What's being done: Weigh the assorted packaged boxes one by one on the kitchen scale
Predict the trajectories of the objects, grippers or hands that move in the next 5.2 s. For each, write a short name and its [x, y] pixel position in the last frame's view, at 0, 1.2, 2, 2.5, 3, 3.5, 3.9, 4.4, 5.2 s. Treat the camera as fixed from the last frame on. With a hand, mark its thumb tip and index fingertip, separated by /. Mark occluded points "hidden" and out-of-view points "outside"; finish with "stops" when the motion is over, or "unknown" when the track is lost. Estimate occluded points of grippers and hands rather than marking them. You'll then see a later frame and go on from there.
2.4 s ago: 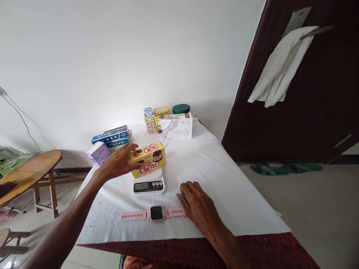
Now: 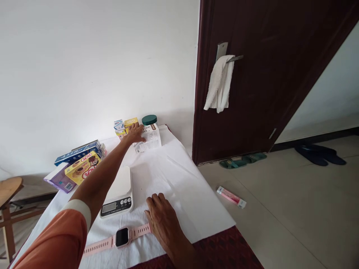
white Super Meal box: [147, 138] [109, 174] [92, 176] [56, 197] [59, 195] [49, 194] stops
left hand: [146, 141]/[145, 129] [112, 174]/[110, 154] [89, 182]/[84, 163] [52, 199]/[46, 185] [54, 197]/[49, 182] [116, 153]/[112, 138] [128, 133]/[118, 117] [126, 124]/[120, 122] [125, 131]/[116, 125]

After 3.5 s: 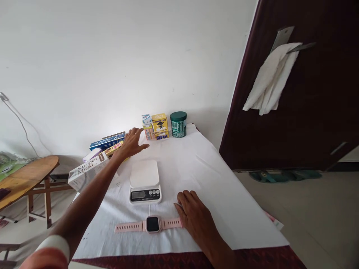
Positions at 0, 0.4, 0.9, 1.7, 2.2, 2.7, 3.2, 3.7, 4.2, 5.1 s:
blue and white soap box: [147, 120] [147, 120] [148, 117] [147, 119] [141, 126] [185, 164] [157, 164] [150, 174] [150, 173] [114, 136]
yellow and white soap box: [148, 130] [148, 130] [148, 127] [148, 129] [145, 133] [187, 172] [183, 172] stops
left hand: [147, 145]/[143, 130] [156, 128]/[147, 111] [154, 118]/[148, 115] [152, 125]/[144, 118] [144, 135]/[138, 123] [182, 179]/[183, 156] [158, 177]/[156, 156] [152, 188]/[150, 166] [153, 183]/[148, 162] [118, 137]/[111, 138]

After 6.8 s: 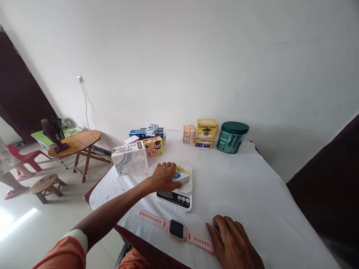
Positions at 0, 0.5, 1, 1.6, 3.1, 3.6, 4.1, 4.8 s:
yellow and white soap box: [180, 176] [177, 177] [179, 172] [152, 123] stops
orange wrapped pack: [189, 134] [189, 134] [189, 134] [189, 134] [191, 132] [191, 136] [189, 141] [179, 168]
left hand: [181, 186]/[177, 172] [170, 196]/[186, 170] [180, 178]/[182, 161] [155, 126]/[151, 121] [194, 140]/[195, 127] [196, 139]/[195, 124] [192, 144]/[185, 133] [183, 177]/[180, 153]

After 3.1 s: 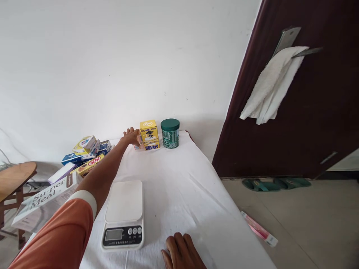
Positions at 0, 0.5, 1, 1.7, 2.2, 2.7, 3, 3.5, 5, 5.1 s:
orange wrapped pack: [137, 140] [138, 143] [135, 150] [122, 194] [122, 195] [98, 208] [73, 225] [77, 214] [85, 216] [85, 216]
yellow COME ON box: [149, 134] [149, 134] [149, 134] [149, 134] [149, 134] [149, 134] [149, 134] [149, 134] [147, 141] [143, 145]
left hand: [140, 148]/[139, 133] [142, 146]/[139, 130] [138, 154]/[129, 143] [124, 210]/[118, 177] [122, 223]/[107, 176] [95, 231]/[79, 202] [71, 241]/[54, 219] [77, 229]/[47, 209] [145, 145]/[139, 132] [140, 150]/[133, 135]

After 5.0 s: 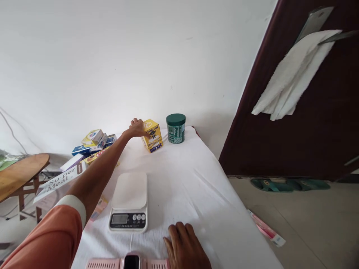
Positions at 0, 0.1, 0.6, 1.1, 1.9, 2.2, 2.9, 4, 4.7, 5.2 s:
yellow COME ON box: [152, 135] [148, 139] [123, 168] [123, 181] [48, 229] [30, 257] [50, 221] [53, 217] stops
green lidded tub: [176, 128] [176, 128] [176, 128] [176, 128] [176, 128] [176, 128] [176, 128] [176, 128] [178, 130] [159, 143]
left hand: [150, 139]/[144, 126] [145, 143]/[139, 129] [113, 180]/[109, 150] [116, 195]/[109, 152] [21, 263]/[20, 204] outside/[9, 228] [40, 235]/[26, 207] [127, 247]/[126, 222] unknown
right hand: [170, 234]/[166, 232] [170, 236]/[166, 235] [163, 239]/[165, 247] [159, 241]/[165, 250] [158, 243]/[166, 246] [158, 242]/[167, 247] [155, 243]/[165, 247] [172, 209]/[175, 207] [163, 128]/[184, 120] [145, 148]/[159, 135]

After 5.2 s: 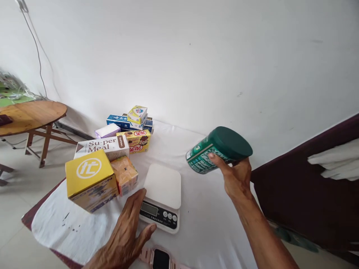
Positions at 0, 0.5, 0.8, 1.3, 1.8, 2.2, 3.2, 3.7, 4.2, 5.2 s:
orange wrapped pack: [125, 175] [125, 175] [125, 175] [125, 175] [125, 175] [125, 175] [125, 181] [129, 180] [139, 184] [182, 182]
green lidded tub: [218, 151] [175, 177] [178, 179] [187, 181] [167, 159] [142, 151] [130, 159] stops
left hand: [149, 223]/[145, 193] [150, 215]/[142, 186] [156, 217]/[149, 185] [164, 222]/[155, 185] [110, 243]/[115, 222] [112, 245]/[117, 224] [167, 257]/[165, 209] [164, 227]/[162, 219] [162, 235]/[162, 201] [158, 230]/[156, 191]
right hand: [208, 153]/[224, 143] [166, 186]/[181, 162] [171, 187]/[186, 166] [176, 185]/[203, 163] [159, 163]/[182, 147] [132, 156]/[152, 144] [111, 188]/[126, 163] [115, 188]/[126, 173] [130, 208]/[147, 181] [177, 194]/[197, 178]

